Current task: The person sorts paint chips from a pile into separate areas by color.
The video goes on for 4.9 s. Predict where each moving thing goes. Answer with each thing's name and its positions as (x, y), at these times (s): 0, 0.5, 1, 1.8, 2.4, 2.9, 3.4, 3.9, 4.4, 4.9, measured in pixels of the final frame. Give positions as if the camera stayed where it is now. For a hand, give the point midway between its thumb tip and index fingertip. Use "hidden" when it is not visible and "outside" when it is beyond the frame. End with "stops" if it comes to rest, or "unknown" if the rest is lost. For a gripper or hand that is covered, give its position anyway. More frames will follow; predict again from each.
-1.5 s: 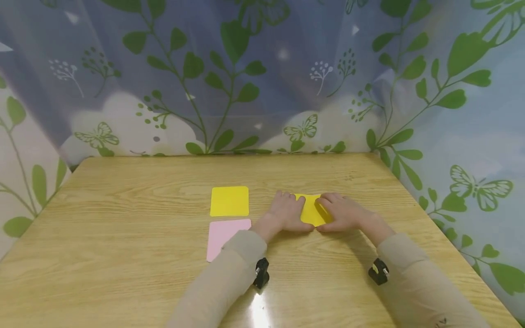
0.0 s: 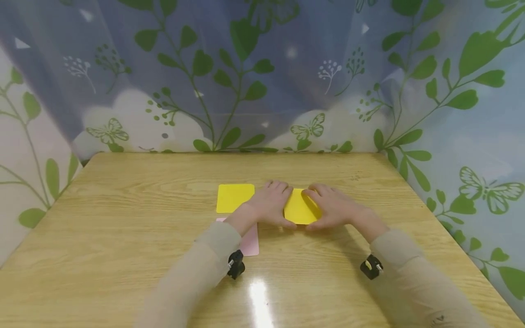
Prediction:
yellow paint chip: (302, 206) (279, 198) (252, 194) (235, 194) (234, 196) stops
left hand: (293, 204) (271, 199) (245, 196) (230, 195) (230, 197) (231, 199) (231, 197) (241, 191) (264, 196) (294, 204)
right hand: (303, 207) (288, 199) (262, 196) (245, 195) (243, 197) (243, 197) (248, 196) (272, 191) (300, 196) (315, 205)

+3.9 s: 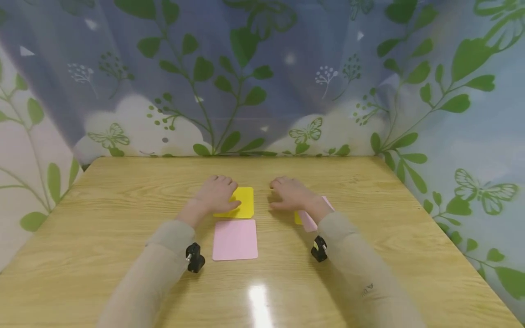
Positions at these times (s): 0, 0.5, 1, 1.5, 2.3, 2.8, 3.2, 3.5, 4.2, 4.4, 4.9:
pink paint chip: (317, 214) (317, 214) (317, 214) (319, 213) (321, 212) (315, 212) (298, 214) (284, 215) (249, 226) (240, 228) (234, 238)
left hand: (241, 193) (263, 199) (293, 207) (309, 214) (313, 211) (305, 211) (288, 215) (275, 218) (240, 229) (233, 231) (226, 237)
right hand: (271, 194) (299, 198) (314, 207) (320, 211) (320, 210) (314, 212) (302, 214) (289, 216) (258, 226) (251, 230) (248, 237)

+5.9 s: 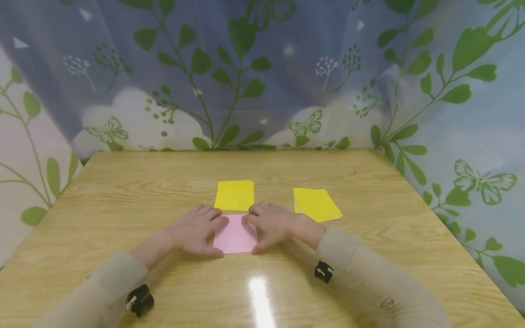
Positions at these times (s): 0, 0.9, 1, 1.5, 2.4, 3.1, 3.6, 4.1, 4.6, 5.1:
yellow paint chip: (318, 205) (318, 205) (318, 205) (318, 205) (319, 205) (318, 205) (310, 205) (285, 200) (256, 192) (240, 192)
left hand: (229, 233) (273, 208) (279, 207) (301, 208) (309, 209) (309, 206) (300, 208) (277, 204) (250, 197) (236, 196)
right hand: (249, 232) (300, 203) (304, 203) (319, 203) (322, 205) (316, 205) (309, 206) (288, 202) (262, 196) (249, 194)

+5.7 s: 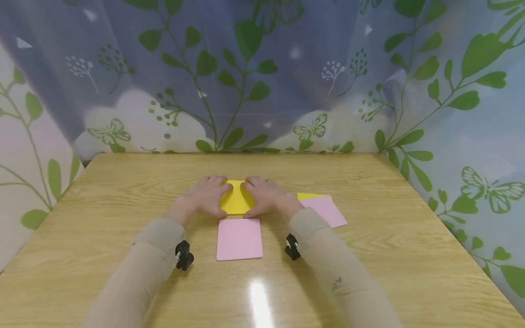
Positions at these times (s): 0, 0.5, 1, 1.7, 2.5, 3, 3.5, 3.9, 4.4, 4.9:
pink paint chip: (325, 210) (325, 210) (325, 210) (325, 210) (325, 210) (327, 216) (329, 216) (327, 215) (311, 213) (292, 214)
left hand: (232, 199) (233, 199) (239, 192) (282, 198) (314, 215) (313, 217) (315, 216) (311, 215) (296, 212) (277, 215)
right hand: (244, 197) (242, 198) (251, 193) (299, 192) (323, 204) (322, 205) (324, 205) (322, 207) (311, 214) (296, 213)

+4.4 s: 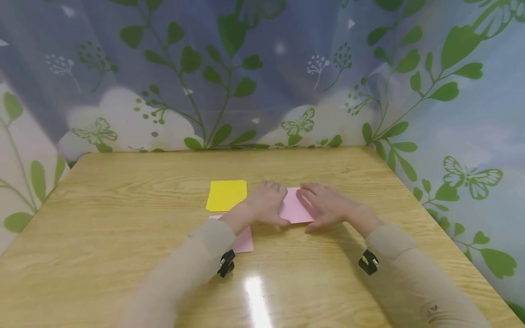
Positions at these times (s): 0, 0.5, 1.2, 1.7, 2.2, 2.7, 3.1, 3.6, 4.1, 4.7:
pink paint chip: (295, 205) (277, 208) (246, 210) (227, 223) (225, 230) (225, 232) (224, 233) (225, 234) (226, 223) (226, 223)
left hand: (285, 207) (267, 210) (237, 217) (221, 233) (220, 236) (217, 238) (216, 237) (216, 237) (227, 223) (264, 205)
right hand: (300, 208) (285, 208) (258, 211) (243, 225) (241, 230) (239, 233) (237, 231) (235, 233) (258, 214) (296, 204)

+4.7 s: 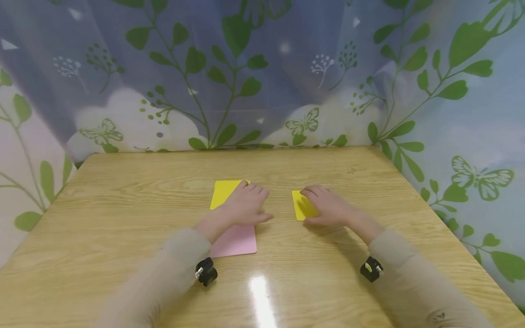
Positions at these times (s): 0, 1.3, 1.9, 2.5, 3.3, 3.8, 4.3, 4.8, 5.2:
left hand: (269, 206) (304, 204) (304, 204) (303, 206) (302, 207) (303, 206) (303, 206) (302, 202) (299, 201)
right hand: (300, 204) (316, 204) (315, 204) (315, 203) (315, 204) (314, 207) (316, 206) (315, 201) (310, 200)

